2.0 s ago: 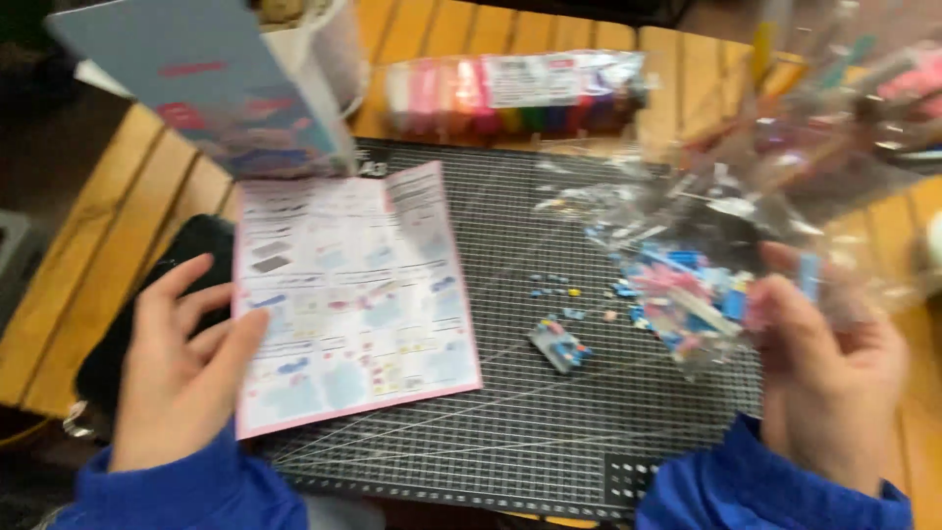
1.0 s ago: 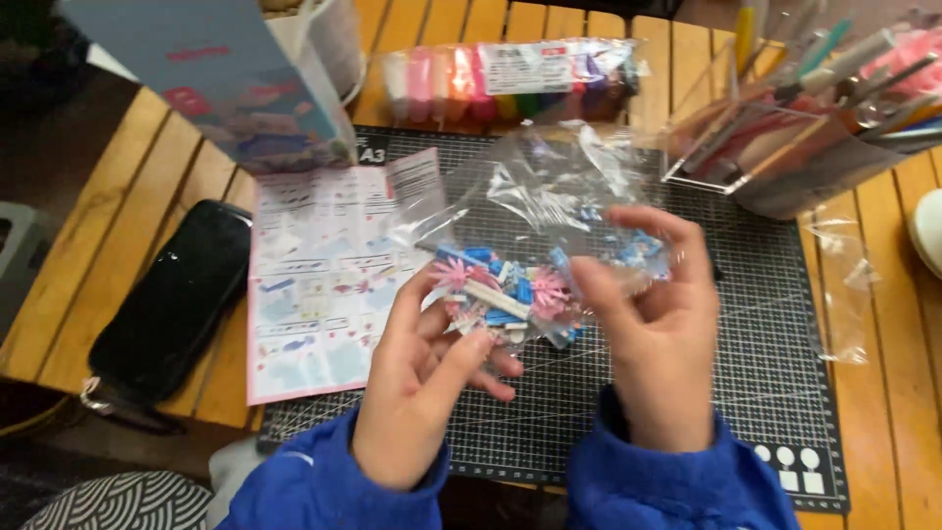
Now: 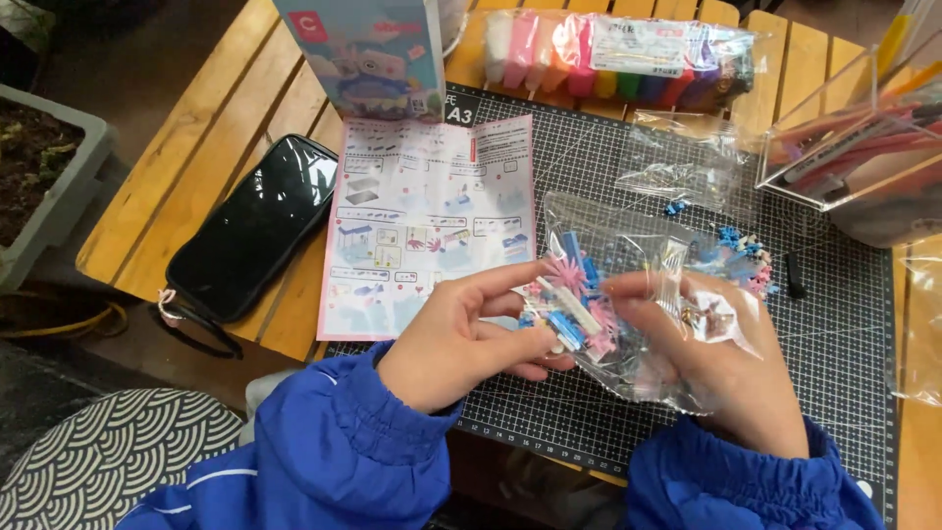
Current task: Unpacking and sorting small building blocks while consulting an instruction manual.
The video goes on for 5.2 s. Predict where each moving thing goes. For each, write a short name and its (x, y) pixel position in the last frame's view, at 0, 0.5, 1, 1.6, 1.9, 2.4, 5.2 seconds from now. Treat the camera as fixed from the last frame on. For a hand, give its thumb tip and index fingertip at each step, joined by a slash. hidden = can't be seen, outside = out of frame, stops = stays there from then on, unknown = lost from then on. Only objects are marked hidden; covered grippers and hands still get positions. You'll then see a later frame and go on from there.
pink-bordered instruction sheet: (430, 228) (430, 228) (430, 228) (430, 228) (430, 228) (430, 228) (528, 221)
clear plastic bag of building blocks: (633, 302) (638, 315) (635, 304) (629, 299) (625, 288) (532, 202) hidden
left hand: (552, 343)/(554, 260) (558, 335)/(562, 275) (555, 329)/(557, 268) (563, 334)/(554, 274) (546, 314)/(539, 254) (486, 261)/(469, 209) (333, 261)/(297, 215)
right hand: (621, 299)/(607, 301) (641, 323)/(589, 342) (623, 334)/(587, 344) (584, 347)/(577, 330) (613, 316)/(617, 298) (691, 229)/(698, 225) unknown

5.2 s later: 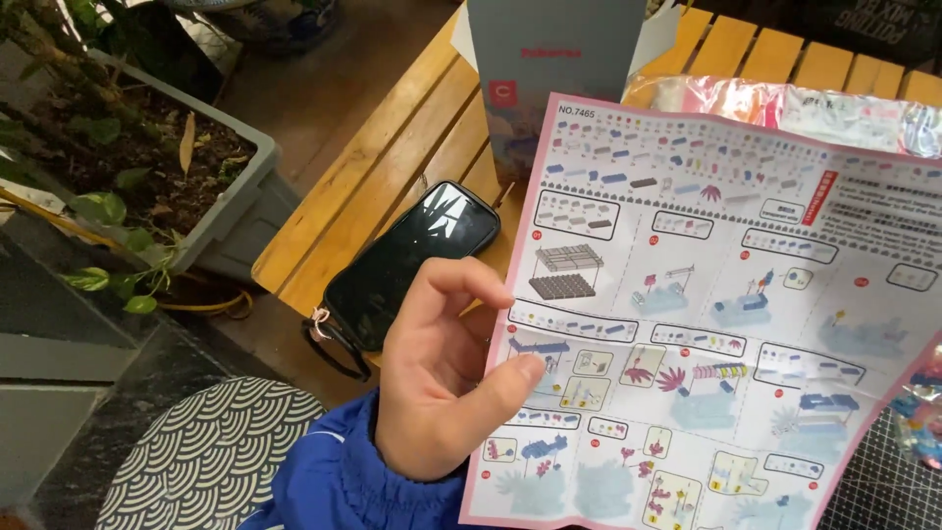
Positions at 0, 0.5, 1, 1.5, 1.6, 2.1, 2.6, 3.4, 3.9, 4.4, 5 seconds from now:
pink-bordered instruction sheet: (706, 324) (713, 328) (634, 293) (584, 293) stops
clear plastic bag of building blocks: hidden hidden outside (933, 373) outside (885, 424) (573, 270) (546, 251) (529, 249) (521, 246) (534, 251)
left hand: (534, 364)/(500, 307) (534, 363)/(503, 309) (504, 310)/(474, 266) (490, 278)/(461, 225) (481, 270)/(448, 218) (774, 434)/(747, 353) (547, 306)/(560, 281) (540, 292)/(546, 282) (525, 293)/(525, 280) (517, 292)/(516, 279) (530, 292)/(533, 276)

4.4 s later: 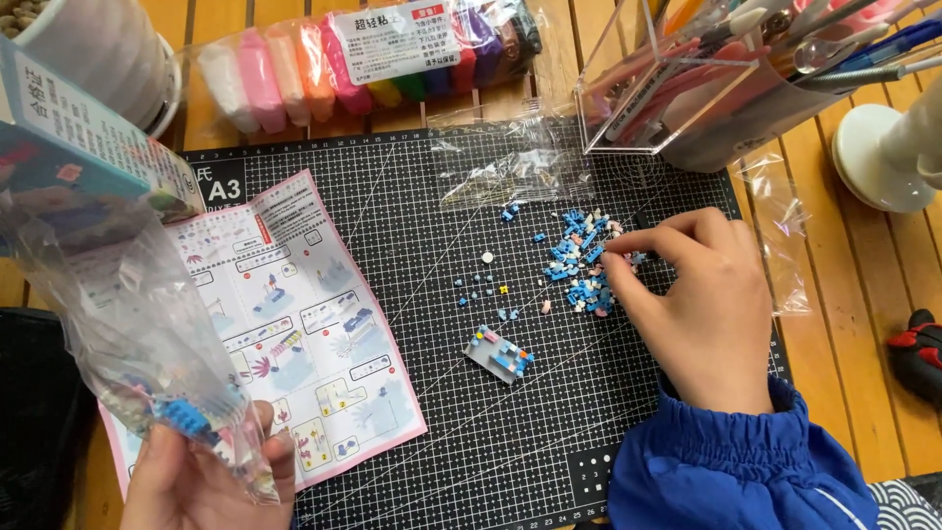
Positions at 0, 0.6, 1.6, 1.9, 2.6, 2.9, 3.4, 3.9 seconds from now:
clear plastic bag of building blocks: (147, 353) (160, 354) (166, 351) (191, 353) (184, 367) stops
long thin blue brick: hidden hidden hidden (558, 228) (463, 262) stops
short blue brick: hidden hidden hidden hidden hidden hidden (556, 262) (441, 249)
left hand: (168, 416)/(178, 385) (170, 416)/(194, 372) (179, 417)/(190, 378) (190, 418)/(207, 376) (180, 423)/(205, 363) (181, 422)/(211, 372) (180, 425)/(208, 377) (175, 425)/(199, 367)
right hand: (607, 260)/(612, 255) (591, 261)/(600, 254) (599, 253)/(607, 245) (555, 244)/(563, 241) (514, 254)/(508, 225) (585, 268)/(585, 259) (578, 273)/(562, 254) (462, 259)/(444, 238)

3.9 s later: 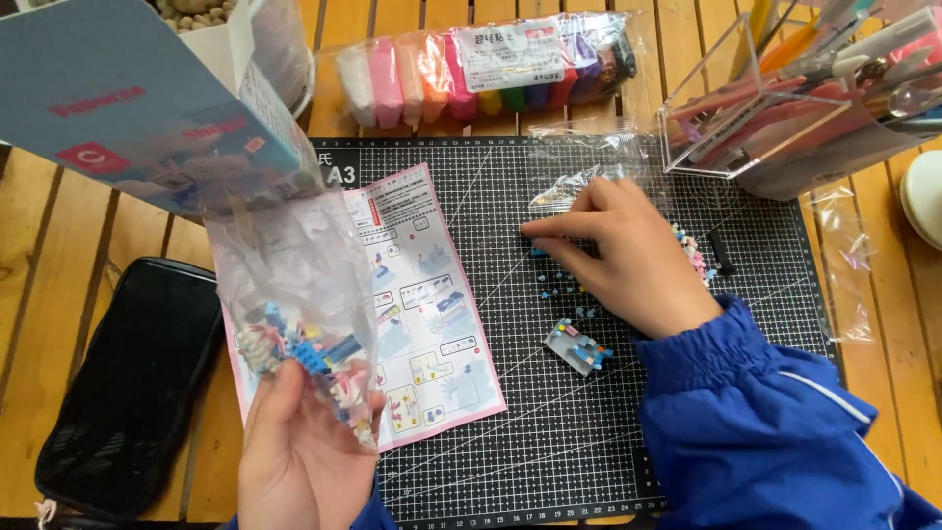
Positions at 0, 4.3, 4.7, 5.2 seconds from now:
pink-bordered instruction sheet: (383, 309) (342, 307) stops
clear plastic bag of building blocks: (297, 312) (723, 296) (686, 329) (721, 356)
left hand: (294, 359)/(307, 315) (240, 424)/(192, 329) (256, 378)/(220, 306) (283, 376)/(245, 319)
right hand: (544, 245)/(528, 225) (812, 275)/(791, 242) (825, 304)/(778, 264) (853, 322)/(810, 285)

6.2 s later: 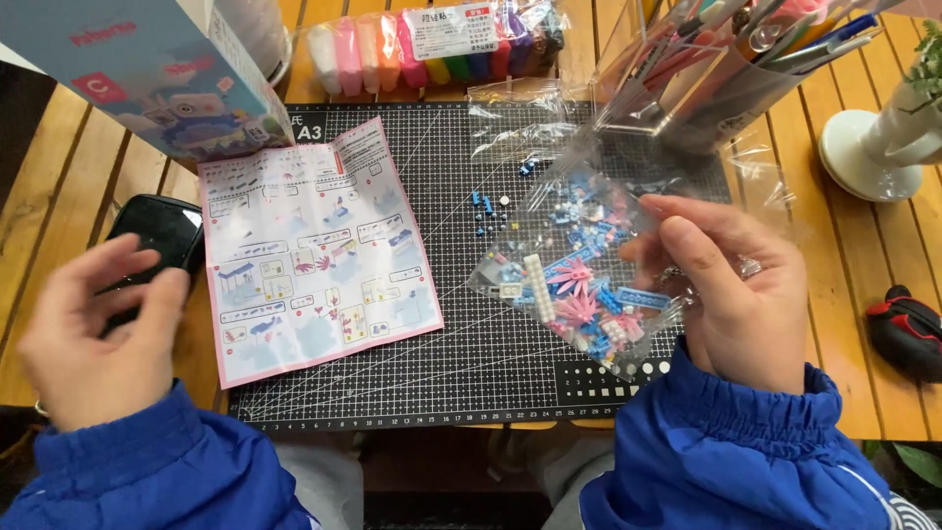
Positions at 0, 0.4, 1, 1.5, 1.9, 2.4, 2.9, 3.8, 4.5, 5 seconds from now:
clear plastic bag of building blocks: (586, 265) (416, 271) (395, 385) (352, 274) (241, 255) (322, 209) (372, 218) (433, 255) (438, 256) (424, 271)
left hand: (174, 272)/(138, 244) (275, 284)/(401, 336) (328, 330)/(378, 326) (306, 278)/(331, 290) (268, 279)/(305, 247) (300, 266)/(319, 251) (307, 252)/(310, 258) (367, 298)/(370, 292) (362, 307)/(359, 258) (347, 290)/(361, 306)
right hand: (672, 222)/(653, 205) (513, 289)/(490, 274) (452, 405)/(405, 426) (429, 259)/(430, 170) (400, 232)/(365, 206) (421, 215)/(385, 187) (450, 215)/(434, 178) (513, 245)/(550, 229) (518, 237)/(529, 233) (516, 253)/(516, 243)

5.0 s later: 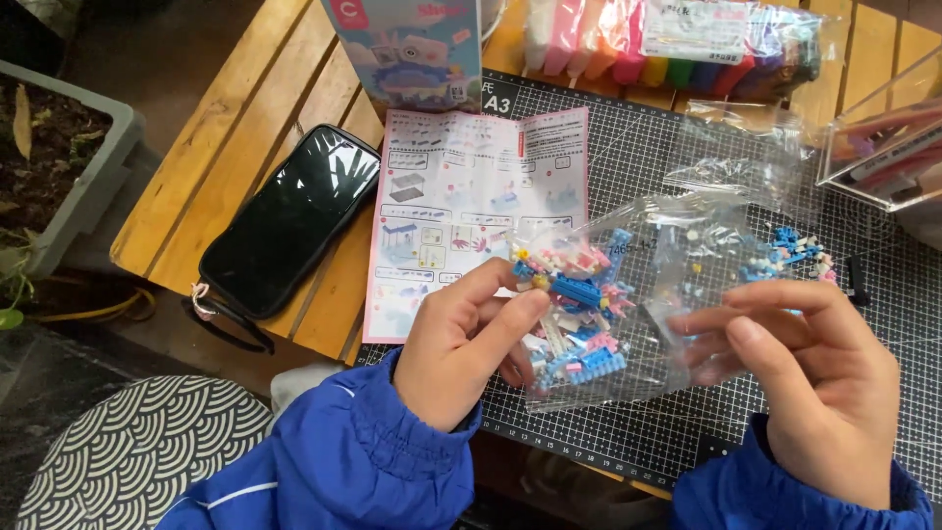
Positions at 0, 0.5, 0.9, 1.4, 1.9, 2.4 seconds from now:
clear plastic bag of building blocks: (618, 302) (628, 320) (619, 325) (624, 325) (633, 323) (645, 331)
left hand: (539, 300)/(534, 316) (564, 327)/(544, 297) (558, 318)/(520, 279) (520, 289)/(516, 338) (560, 341)/(536, 271) (566, 346)/(547, 272)
right hand: (736, 317)/(733, 304) (710, 331)/(691, 319) (699, 327)/(681, 313) (709, 319)/(690, 308) (706, 315)/(689, 300) (706, 351)/(677, 340)

